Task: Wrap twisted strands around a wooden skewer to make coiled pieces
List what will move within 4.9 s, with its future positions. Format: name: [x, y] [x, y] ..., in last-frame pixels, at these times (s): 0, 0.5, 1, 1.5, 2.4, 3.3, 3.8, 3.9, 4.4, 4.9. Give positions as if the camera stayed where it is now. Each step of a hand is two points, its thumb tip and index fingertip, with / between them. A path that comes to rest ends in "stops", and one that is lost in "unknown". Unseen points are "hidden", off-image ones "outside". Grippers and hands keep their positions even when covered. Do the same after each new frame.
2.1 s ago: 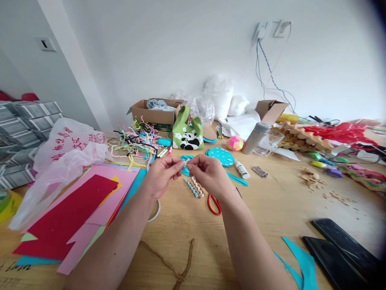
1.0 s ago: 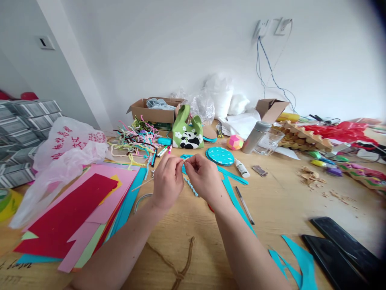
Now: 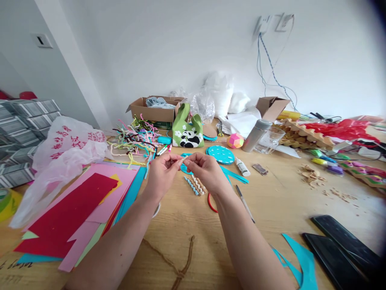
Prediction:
wooden skewer: [183, 160] [184, 159] [184, 159] [183, 159] [183, 152] [224, 186] [224, 182] [224, 180] [227, 181] [224, 185]
white twisted strand: hidden hidden hidden hidden [180, 160] [184, 138] [177, 140] [177, 141] [181, 142] [188, 142]
left hand: [184, 159]/[184, 160] [185, 161]/[183, 160] [183, 160]/[184, 160] [183, 162]/[186, 161] [182, 159]/[180, 157] [177, 155]/[178, 156] [182, 158]/[180, 163] [182, 158]/[180, 163] [184, 160]/[183, 164] [188, 166]/[187, 168]
right hand: [184, 161]/[186, 167] [185, 161]/[187, 166] [185, 162]/[186, 166] [186, 162]/[186, 168] [185, 162]/[183, 155] [184, 163]/[177, 160] [183, 164]/[180, 165] [184, 163]/[180, 165] [185, 162]/[186, 166] [183, 167]/[194, 164]

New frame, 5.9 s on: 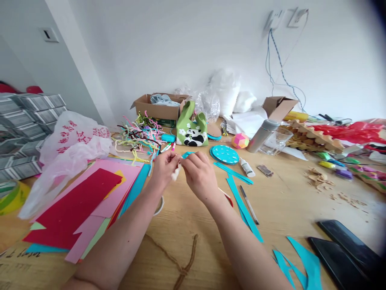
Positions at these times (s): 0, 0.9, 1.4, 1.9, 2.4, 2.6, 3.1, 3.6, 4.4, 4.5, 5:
wooden skewer: [223, 192] [202, 156] [214, 150] [219, 146] [219, 141] [226, 140] [233, 137] [216, 142] [204, 171] [203, 175] [193, 170]
white twisted strand: [176, 173] [199, 184] hidden hidden hidden hidden hidden hidden hidden hidden hidden
left hand: [184, 155]/[180, 160] [183, 161]/[184, 160] [185, 164]/[188, 165] [190, 160]/[183, 166] [187, 158]/[194, 168] [191, 166]/[194, 174] [169, 229]/[169, 234] [146, 241]/[159, 221] [179, 189]/[182, 187] [178, 188]/[181, 187] [172, 185]/[177, 186]
right hand: [186, 164]/[180, 166] [187, 158]/[186, 163] [189, 162]/[188, 163] [189, 161]/[188, 163] [197, 160]/[196, 163] [201, 158]/[200, 160] [204, 156]/[204, 159] [193, 161]/[193, 164] [180, 187]/[184, 191] [179, 187]/[181, 191] [176, 185]/[178, 188]

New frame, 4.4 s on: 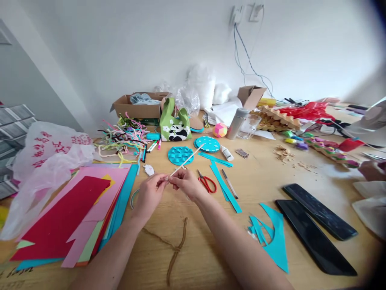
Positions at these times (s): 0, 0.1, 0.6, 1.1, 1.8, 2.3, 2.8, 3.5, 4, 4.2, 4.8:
wooden skewer: [186, 161] [186, 165] [178, 162] stops
left hand: [166, 181]/[169, 178] [165, 180]/[168, 179] [160, 179]/[165, 179] [165, 182]/[165, 186] [163, 182]/[164, 182] [165, 180]/[166, 183] [168, 181]/[165, 184] [162, 182]/[165, 181] [167, 180]/[167, 184] [166, 182]/[167, 184] [163, 181]/[166, 180]

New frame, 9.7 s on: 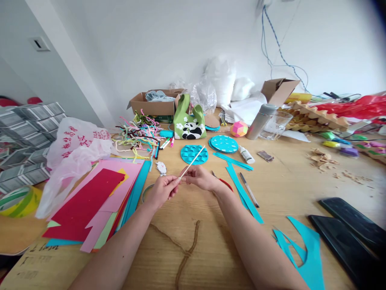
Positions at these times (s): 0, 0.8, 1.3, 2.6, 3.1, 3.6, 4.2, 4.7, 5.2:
left hand: [181, 180]/[179, 188] [179, 182]/[180, 178] [180, 180]/[180, 185] [180, 180]/[179, 186] [181, 182]/[181, 178] [176, 181]/[179, 182] stops

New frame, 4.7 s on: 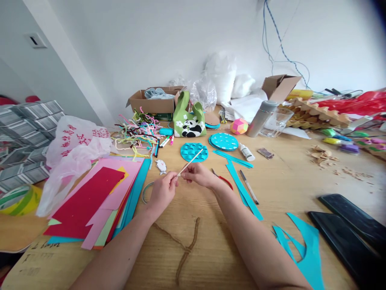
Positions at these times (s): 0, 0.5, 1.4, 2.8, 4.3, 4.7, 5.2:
wooden skewer: [190, 162] [188, 160] [185, 161] [183, 159] [180, 160] stops
left hand: [177, 179]/[180, 180] [181, 178]/[181, 181] [179, 178]/[174, 179] [178, 175]/[177, 178] [178, 176]/[174, 178] stops

